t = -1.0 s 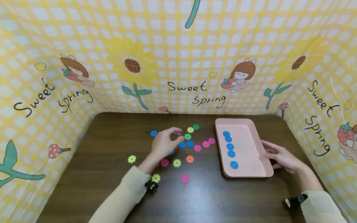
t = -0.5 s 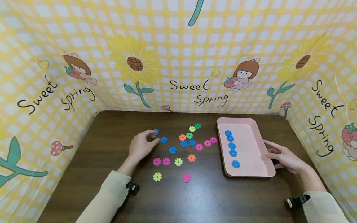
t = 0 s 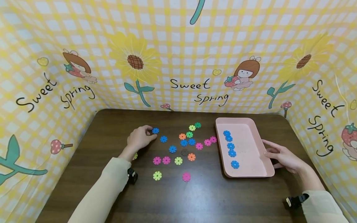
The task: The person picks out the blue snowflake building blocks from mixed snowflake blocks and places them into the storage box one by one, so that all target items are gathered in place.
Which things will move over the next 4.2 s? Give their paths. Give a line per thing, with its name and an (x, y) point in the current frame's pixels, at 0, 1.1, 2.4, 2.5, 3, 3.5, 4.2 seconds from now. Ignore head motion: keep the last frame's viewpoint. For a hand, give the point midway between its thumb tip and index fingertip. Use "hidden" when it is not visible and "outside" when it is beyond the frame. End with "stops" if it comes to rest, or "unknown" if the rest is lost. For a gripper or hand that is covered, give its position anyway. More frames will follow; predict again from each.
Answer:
blue snowflake block: (156, 131) (156, 131) (189, 133) (196, 134) (231, 144) (247, 156) (251, 164)
left hand: (149, 132) (151, 132) (183, 132) (190, 133) (225, 144) (242, 155) (242, 159)

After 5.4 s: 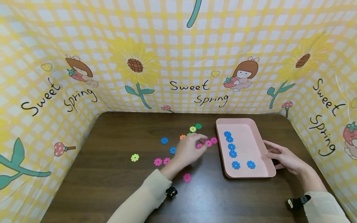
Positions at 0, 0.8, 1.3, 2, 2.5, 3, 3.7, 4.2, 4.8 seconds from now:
blue snowflake block: (165, 141) (164, 140) (164, 139) (164, 139) (171, 136) (187, 136) (224, 142) (242, 150) (246, 154)
left hand: (201, 142) (162, 137) (161, 139) (161, 138) (167, 135) (183, 135) (219, 141) (237, 150) (240, 152)

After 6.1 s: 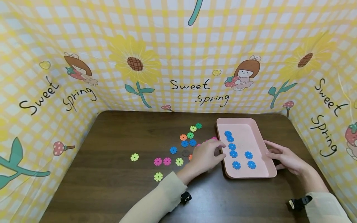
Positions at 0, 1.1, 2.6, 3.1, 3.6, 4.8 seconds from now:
blue snowflake block: (173, 150) (173, 149) (181, 146) (202, 141) (230, 140) (245, 146)
left hand: (219, 151) (170, 149) (176, 147) (198, 142) (225, 141) (239, 144)

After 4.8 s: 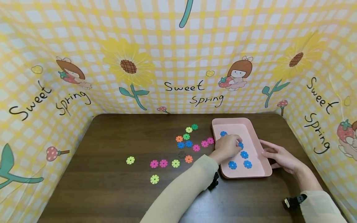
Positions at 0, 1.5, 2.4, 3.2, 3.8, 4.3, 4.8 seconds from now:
blue snowflake block: (181, 145) hidden (181, 144) (181, 145) (183, 145) (192, 141) (218, 137)
left hand: (235, 144) (190, 141) (176, 145) (177, 145) (179, 146) (188, 141) (213, 137)

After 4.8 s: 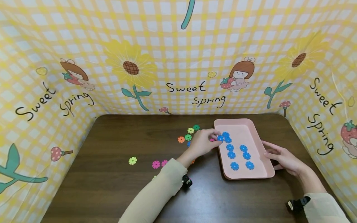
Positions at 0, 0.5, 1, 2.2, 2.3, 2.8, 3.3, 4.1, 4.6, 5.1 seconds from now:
blue snowflake block: (220, 138) (237, 139) (240, 140) stops
blue snowflake block: (189, 144) (189, 144) (189, 144) (189, 144) (189, 144) (190, 144) (190, 144) (191, 144) (192, 144) (201, 140)
left hand: (214, 138) (231, 138) (234, 138) (221, 134) (217, 135) (195, 138) (187, 142) (187, 144) (188, 143) (196, 140)

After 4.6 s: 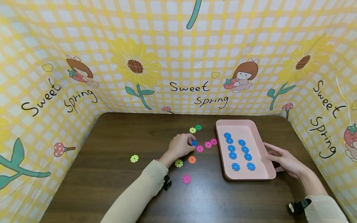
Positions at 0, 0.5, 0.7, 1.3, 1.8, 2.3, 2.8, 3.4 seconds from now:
blue snowflake block: (194, 143) (203, 140) (209, 138) (234, 136) (240, 135) stops
left hand: (190, 143) (198, 140) (204, 138) (228, 136) (234, 134) (234, 133) (234, 130) (222, 136)

